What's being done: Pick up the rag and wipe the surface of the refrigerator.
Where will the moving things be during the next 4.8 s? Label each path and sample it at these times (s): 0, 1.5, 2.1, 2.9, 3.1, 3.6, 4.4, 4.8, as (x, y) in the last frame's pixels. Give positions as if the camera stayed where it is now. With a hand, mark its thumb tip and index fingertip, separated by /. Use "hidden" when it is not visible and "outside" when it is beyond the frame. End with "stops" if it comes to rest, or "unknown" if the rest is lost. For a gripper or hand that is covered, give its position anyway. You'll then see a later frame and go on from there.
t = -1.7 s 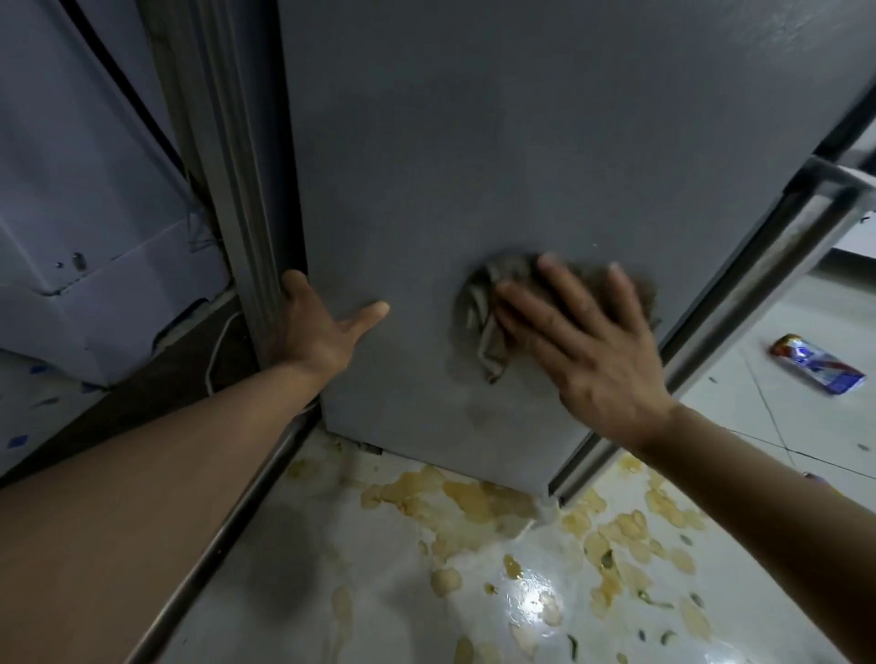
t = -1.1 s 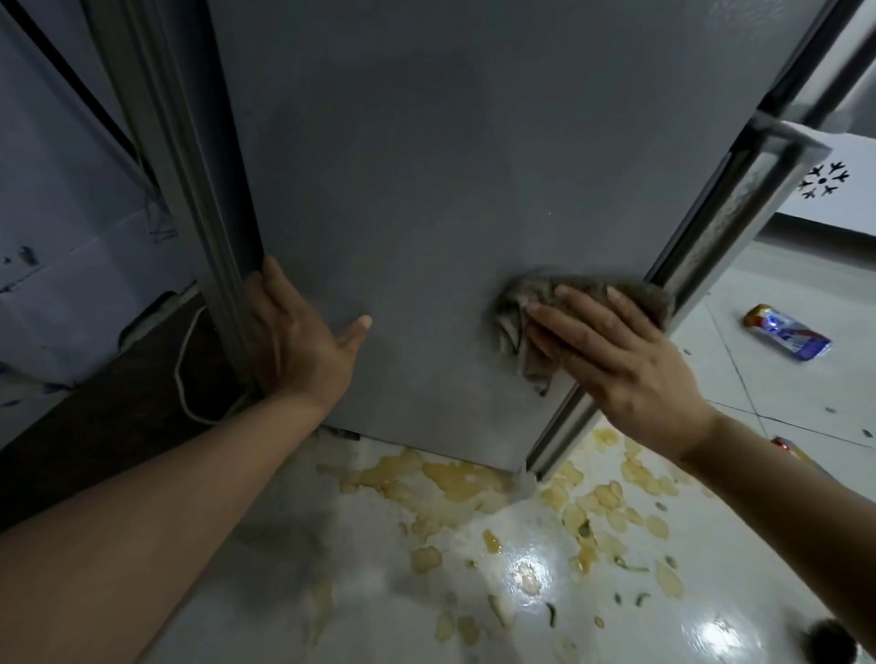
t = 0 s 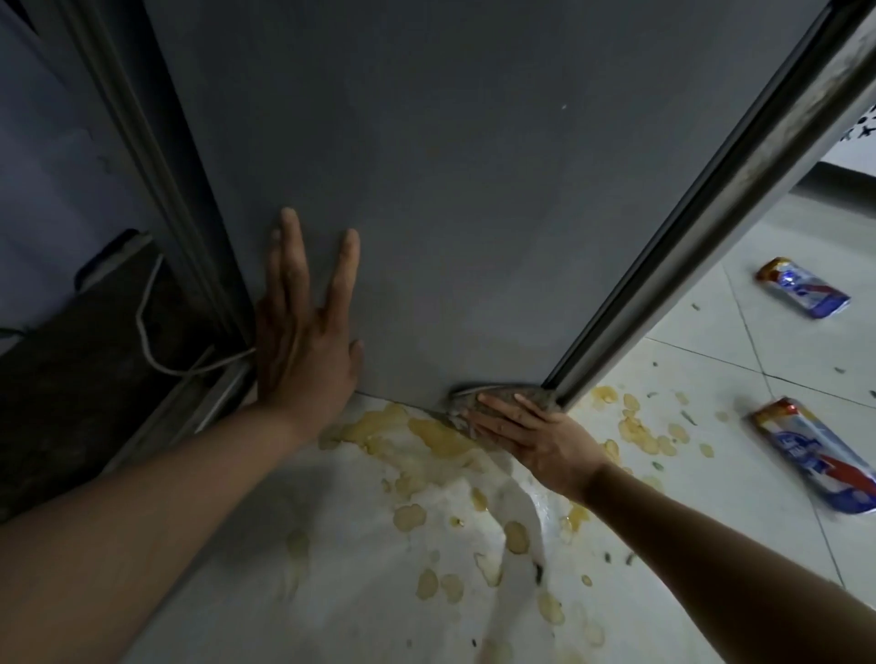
gray-brown rag: (495, 408) (376, 328) (308, 301) (285, 356) (291, 360) (349, 378) (489, 412) (526, 424)
left hand: (356, 345)/(343, 233) (251, 365)/(276, 273) (223, 366)/(206, 281) (217, 377)/(223, 331) (220, 374)/(226, 325) (262, 378)/(276, 289) (343, 423)/(407, 334) (367, 430)/(429, 336)
right hand: (523, 434)/(470, 417) (390, 364)/(343, 328) (315, 337)/(272, 298) (277, 387)/(247, 365) (285, 393)/(249, 371) (360, 413)/(316, 389) (503, 448)/(456, 425) unknown

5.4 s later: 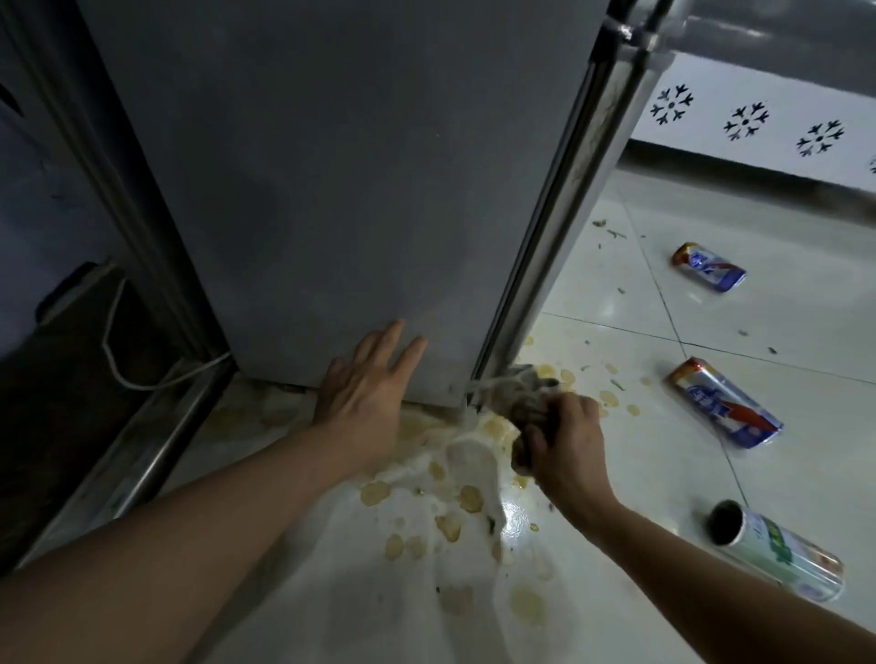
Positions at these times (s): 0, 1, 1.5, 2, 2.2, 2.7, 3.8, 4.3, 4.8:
gray-brown rag: (524, 405) (484, 397) (520, 325) (597, 164) (631, 85) (645, 47) outside outside hidden
left hand: (385, 407)/(420, 324) (395, 356)/(459, 319) (438, 308)/(504, 242) (473, 202)/(540, 141) (510, 85)/outside outside unknown
right hand: (531, 426)/(529, 409) (467, 408)/(504, 380) (500, 337)/(541, 311) (572, 179)/(623, 152) (605, 103)/(664, 78) (613, 59)/(706, 9) outside outside unknown

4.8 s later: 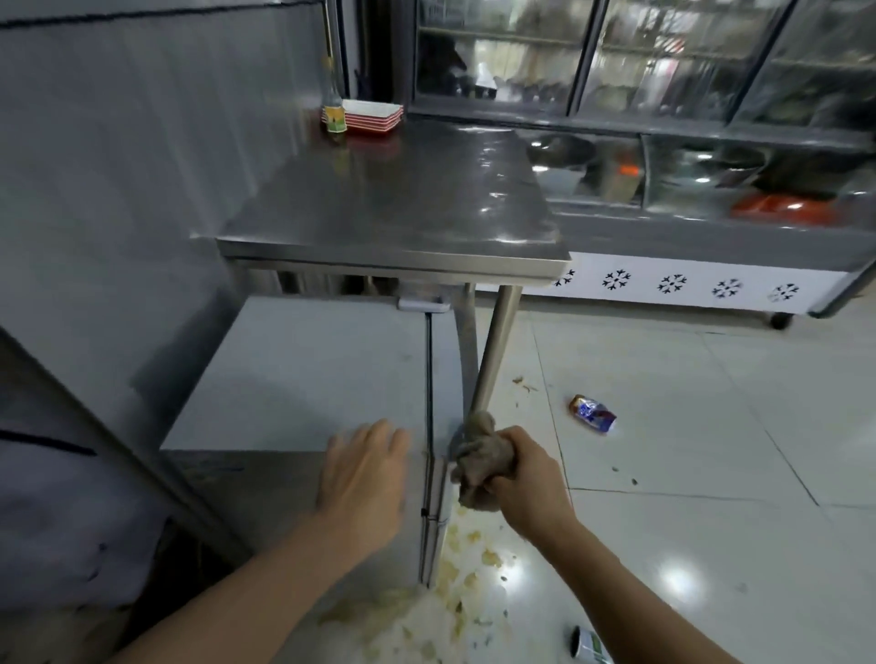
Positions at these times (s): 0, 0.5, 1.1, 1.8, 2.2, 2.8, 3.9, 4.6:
gray-brown rag: (480, 459) (652, 479) (867, 397) (616, 304) (569, 298) (495, 378) (445, 372) (449, 309)
left hand: (393, 478)/(408, 440) (490, 468)/(506, 404) (719, 460)/(666, 386) (570, 365)/(521, 337) (578, 363)/(520, 348) (541, 450)/(483, 444) (476, 443)/(448, 422) (458, 427)/(449, 422)
right hand: (489, 479)/(485, 447) (678, 509)/(651, 442) outside/(859, 373) (631, 302)/(601, 288) (584, 293)/(553, 289) (504, 385)/(482, 371) (458, 394)/(441, 384) (448, 330)/(451, 309)

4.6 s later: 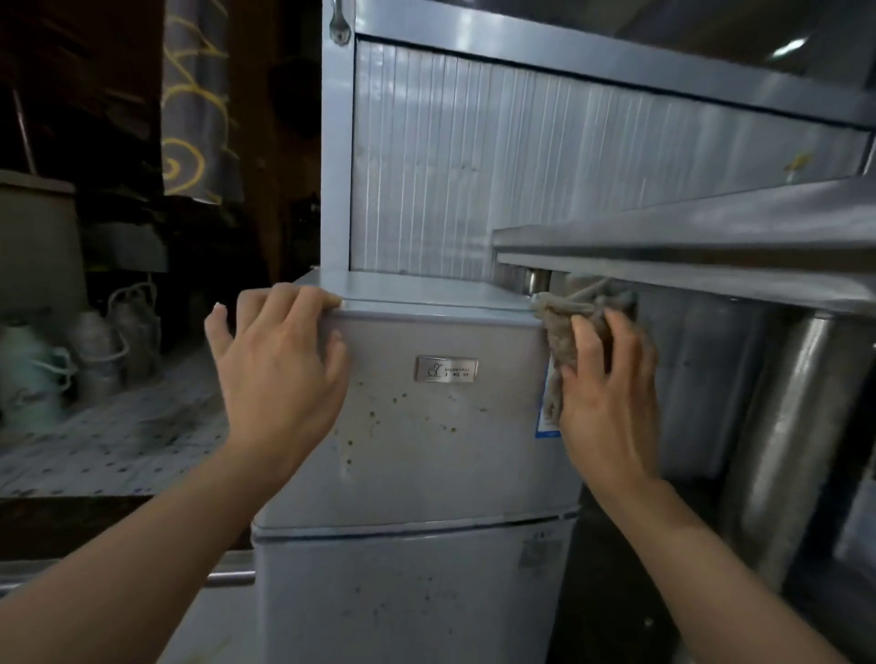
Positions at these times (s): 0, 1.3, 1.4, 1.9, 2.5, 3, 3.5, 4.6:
gray-brown rag: (586, 322) (527, 390) (520, 333) (433, 346) (310, 310) (289, 308) (294, 482) (505, 370)
left hand: (329, 333)/(326, 308) (314, 341)/(331, 294) (317, 342)/(331, 293) (277, 364)/(283, 286) (230, 391)/(209, 289) (192, 452)/(163, 351) (211, 515)/(194, 425) (303, 464)/(263, 437)
right hand: (569, 367)/(588, 322) (491, 438)/(501, 384) (480, 375)/(490, 322) (399, 404)/(391, 343) (287, 363)/(261, 305) (254, 369)/(253, 343) (314, 536)/(247, 515) (483, 407)/(507, 351)

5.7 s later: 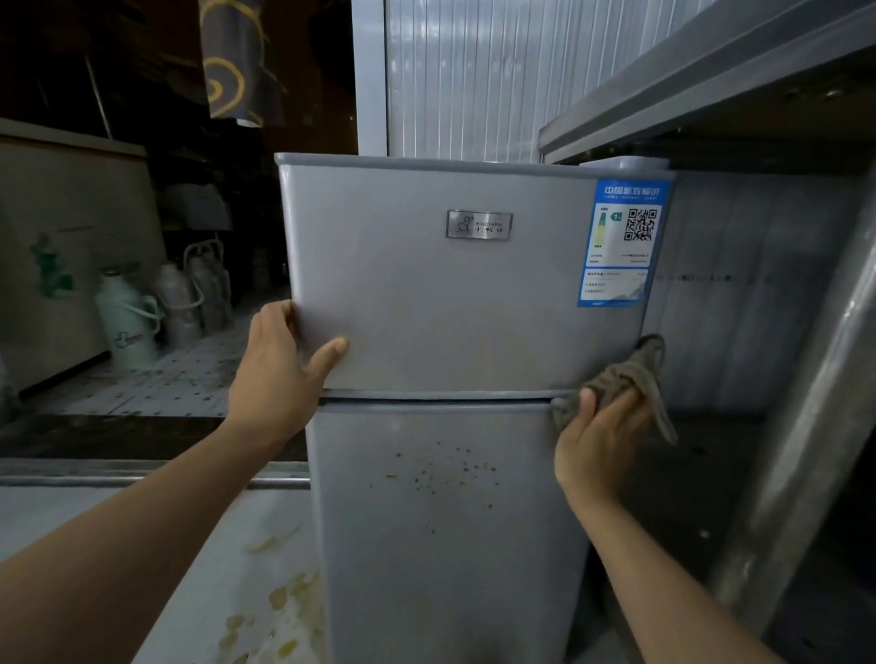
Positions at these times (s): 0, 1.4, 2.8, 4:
gray-brown rag: (623, 387) (485, 375) (325, 417) (464, 444)
left hand: (341, 334)/(301, 306) (323, 378)/(312, 377) (225, 439)/(230, 395) (353, 450)/(302, 432)
right hand: (586, 383)/(633, 374) (434, 414)/(462, 356) (313, 471)/(303, 440) (457, 480)/(430, 441)

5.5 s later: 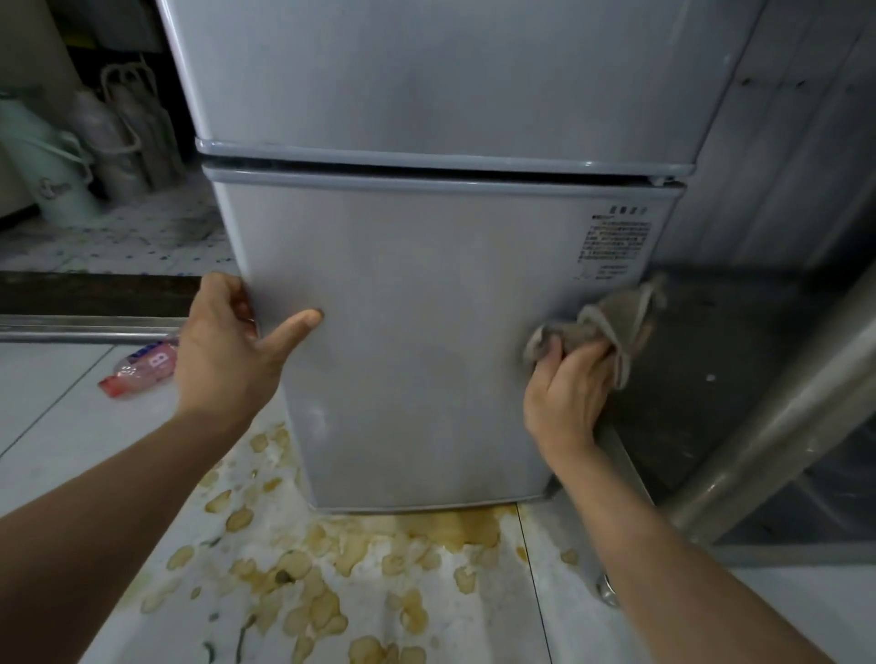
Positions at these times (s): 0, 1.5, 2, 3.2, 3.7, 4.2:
gray-brown rag: (605, 329) (367, 407) (293, 334) (401, 462) (448, 469) (496, 464)
left hand: (315, 308)/(256, 293) (236, 349)/(255, 346) (202, 387)/(217, 374) (320, 412)/(285, 386) (333, 401)/(283, 389) (333, 402)/(283, 383)
right hand: (553, 327)/(607, 324) (391, 433)/(326, 416) (293, 374)/(261, 340) (419, 463)/(373, 454) (473, 501)/(434, 490) (513, 496)/(476, 480)

